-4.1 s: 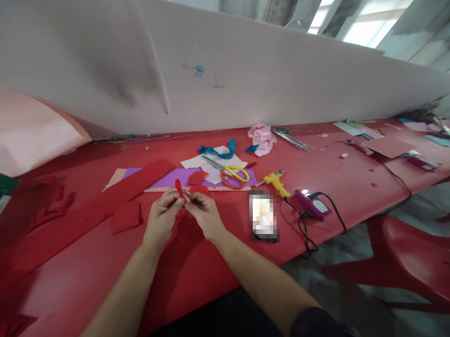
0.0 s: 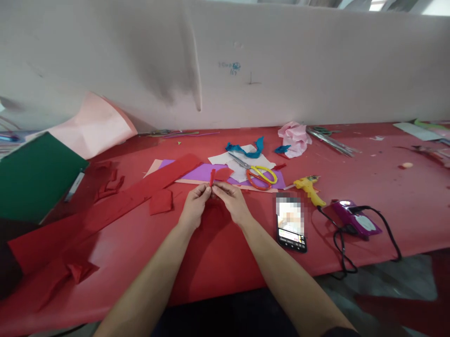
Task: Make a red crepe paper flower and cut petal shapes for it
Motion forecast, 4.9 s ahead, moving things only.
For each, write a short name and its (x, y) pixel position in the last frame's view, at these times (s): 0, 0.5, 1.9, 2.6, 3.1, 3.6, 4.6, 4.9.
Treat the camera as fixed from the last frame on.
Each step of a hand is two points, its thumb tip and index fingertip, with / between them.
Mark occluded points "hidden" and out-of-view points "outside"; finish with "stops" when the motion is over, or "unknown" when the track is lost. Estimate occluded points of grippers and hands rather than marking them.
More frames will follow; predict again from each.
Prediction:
red crepe paper petal: (212, 177) (216, 181) (200, 174) (209, 176) (213, 180) (217, 181) (218, 186) (217, 189)
left hand: (214, 188)/(214, 192) (214, 191)/(214, 197) (198, 184)/(202, 188) (205, 186)/(208, 188) (215, 188)/(214, 196) (217, 192)/(217, 190) (213, 190)/(218, 187) (213, 191)/(220, 189)
right hand: (214, 187)/(210, 187) (215, 188)/(214, 190) (327, 225)/(312, 215) (315, 222)/(304, 213) (213, 187)/(211, 185) (215, 188)/(214, 188) stops

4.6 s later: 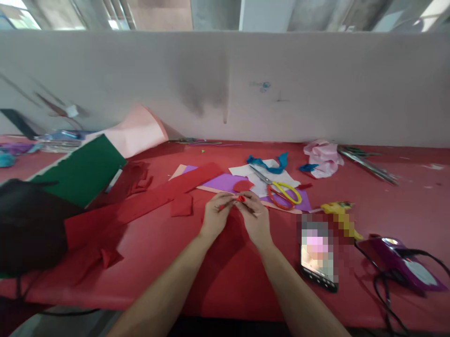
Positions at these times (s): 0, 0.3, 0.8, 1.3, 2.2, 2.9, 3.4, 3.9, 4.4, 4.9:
red crepe paper petal: (239, 198) (238, 201) (234, 202) (234, 205) (235, 206) (230, 200) stops

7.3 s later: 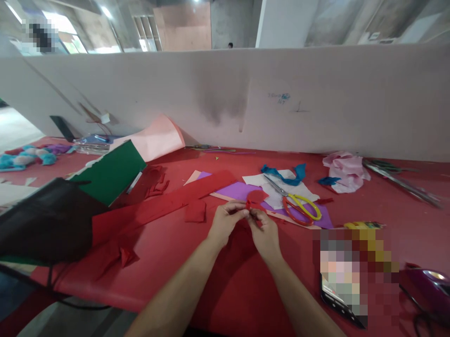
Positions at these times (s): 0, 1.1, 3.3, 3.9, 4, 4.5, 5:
red crepe paper petal: (248, 206) (244, 206) (247, 206) (193, 185) (168, 182) (200, 196) (240, 213)
white marker with blue end: (134, 183) (134, 183) (134, 183) (134, 183) (134, 183) (141, 177) (260, 202)
left hand: (249, 212)/(249, 209) (243, 209)/(243, 206) (251, 211)/(248, 211) (198, 185)/(197, 187) (174, 182)/(173, 184) (132, 184)/(129, 184) (251, 221)/(250, 221)

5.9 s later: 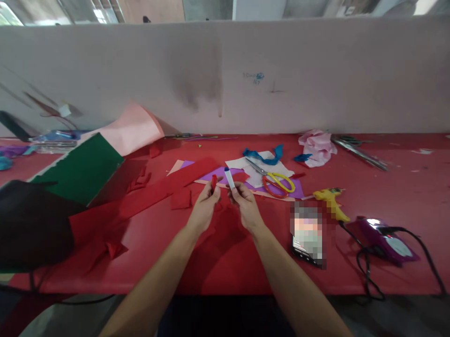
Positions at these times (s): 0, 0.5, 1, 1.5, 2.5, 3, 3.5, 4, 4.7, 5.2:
red crepe paper petal: (214, 182) (226, 184) (232, 183) (231, 183) (227, 182) (221, 183) (223, 187) (221, 186) (215, 184) (215, 186)
white marker with blue end: (230, 180) (238, 184) (243, 187) (242, 186) (240, 185) (247, 183) (242, 186) (240, 185) (240, 184) (236, 186)
left hand: (220, 186)/(222, 178) (227, 193)/(226, 178) (230, 194)/(228, 198) (228, 194)/(225, 197) unknown
right hand: (232, 189)/(229, 187) (225, 192)/(225, 189) (228, 189)/(230, 191) (228, 190)/(228, 190) (227, 190)/(227, 188) (233, 186)/(230, 183) (227, 189)/(226, 190) (221, 195)/(223, 187) (227, 188)/(227, 188) (231, 194)/(230, 190)

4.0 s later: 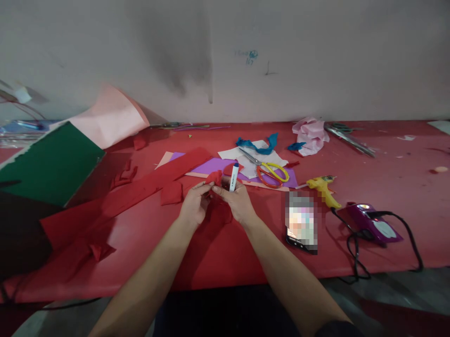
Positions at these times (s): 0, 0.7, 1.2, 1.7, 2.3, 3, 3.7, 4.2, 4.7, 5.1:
red crepe paper petal: (214, 179) (207, 177) (208, 179) (213, 182) (219, 189) (214, 188) (215, 187) (216, 189) stops
left hand: (215, 185)/(212, 183) (208, 178)/(206, 178) (213, 182)/(209, 179) (217, 184)/(213, 182) (222, 189)/(217, 187) (218, 189)/(217, 186) (218, 185)/(214, 183) (218, 186)/(215, 185) (219, 186)/(217, 185) (216, 183)/(212, 184)
right hand: (213, 188)/(216, 180) (220, 180)/(220, 180) (224, 186)/(223, 182) (229, 185)/(226, 175) (231, 181)/(232, 173) (217, 187)/(217, 185) (218, 185)/(219, 183) (219, 183)/(219, 182) (219, 184)/(220, 182) (215, 186)/(217, 187)

